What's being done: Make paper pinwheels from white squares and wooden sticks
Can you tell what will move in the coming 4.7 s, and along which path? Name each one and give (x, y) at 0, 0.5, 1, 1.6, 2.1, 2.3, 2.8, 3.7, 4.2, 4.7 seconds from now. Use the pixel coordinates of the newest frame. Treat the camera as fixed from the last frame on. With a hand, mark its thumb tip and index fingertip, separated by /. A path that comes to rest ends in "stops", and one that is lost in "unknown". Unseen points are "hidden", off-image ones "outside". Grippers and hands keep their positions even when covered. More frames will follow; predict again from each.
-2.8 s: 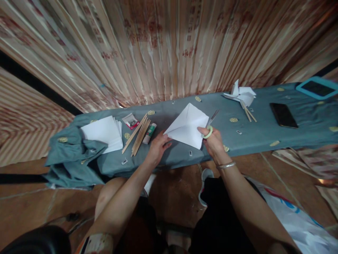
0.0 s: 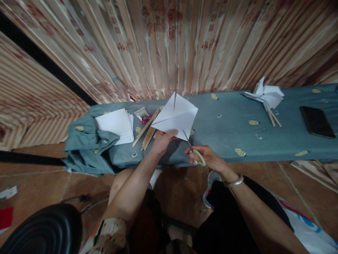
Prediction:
white paper square with diagonal cuts: (176, 116) (177, 116) (178, 118) (181, 120) (183, 122) (183, 122) (184, 123) (185, 125) stops
left hand: (180, 131)/(175, 126) (181, 132)/(177, 128) (181, 133)/(177, 130) (183, 135)/(179, 132) (185, 138)/(182, 133) (186, 138)/(181, 132) (186, 138)/(182, 133) stops

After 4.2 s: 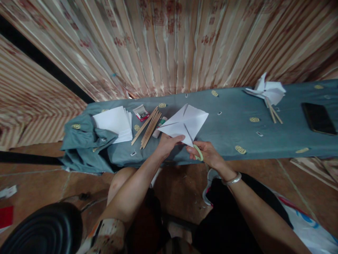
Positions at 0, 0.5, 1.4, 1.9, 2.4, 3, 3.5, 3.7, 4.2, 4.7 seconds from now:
white paper square with diagonal cuts: (184, 123) (184, 123) (169, 117) (186, 131) (186, 124) (166, 112) (168, 113) stops
green-handled scissors: (194, 145) (193, 146) (202, 151) (210, 132) (204, 128) (193, 140) (184, 150) stops
left hand: (186, 137)/(182, 132) (186, 137)/(182, 133) (171, 129)/(169, 121) (181, 144)/(180, 138) (185, 134)/(183, 133) (173, 124)/(163, 115) (174, 125)/(164, 115) stops
right hand: (185, 150)/(190, 154) (185, 150)/(190, 155) (197, 152)/(195, 154) (200, 134)/(204, 125) (194, 131)/(196, 126) (184, 143)/(183, 142) (177, 153)/(175, 158) (177, 152)/(175, 158) (176, 153)/(177, 159) (175, 154)/(176, 157)

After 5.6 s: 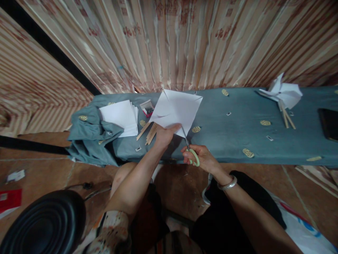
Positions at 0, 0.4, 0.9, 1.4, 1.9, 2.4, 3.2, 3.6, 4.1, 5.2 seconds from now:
white paper square with diagonal cuts: (176, 112) (176, 112) (176, 112) (181, 114) (180, 115) (183, 117) (186, 118) (186, 119) (187, 119) (197, 130)
green-handled scissors: (189, 147) (189, 148) (189, 148) (192, 147) (191, 147) (192, 146) (193, 144) (193, 144) (193, 144) (238, 128)
left hand: (181, 124)/(175, 117) (180, 124)/(173, 115) (180, 124)/(175, 116) (184, 129)/(180, 121) (184, 129)/(179, 122) (186, 132)/(182, 127) (188, 134)/(183, 130) (189, 135)/(183, 131) (188, 134)/(183, 130) (197, 140)/(192, 133)
right hand: (181, 154)/(182, 155) (180, 153)/(181, 154) (180, 153)/(182, 155) (183, 151)/(185, 154) (182, 151)/(186, 155) (183, 150)/(187, 154) (183, 148)/(190, 156) (183, 147)/(192, 156) (183, 148)/(192, 156) (232, 134)/(246, 125)

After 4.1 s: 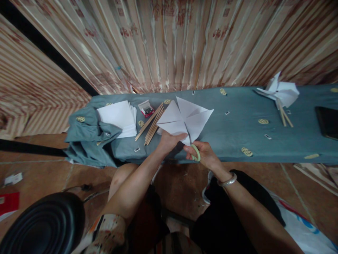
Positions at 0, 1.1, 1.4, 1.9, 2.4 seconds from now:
white paper square with diagonal cuts: (185, 119) (196, 129) (193, 129) (193, 128) (189, 129)
green-handled scissors: (192, 144) (236, 127) (232, 126) stops
left hand: (187, 134)/(181, 130) (196, 140)/(190, 132) (188, 141)/(179, 127) (191, 146)/(194, 136) (193, 147)/(195, 137)
right hand: (182, 148)/(191, 156) (231, 133)/(244, 124) (229, 130)/(238, 124) (228, 125)/(228, 123) (204, 124)/(210, 117)

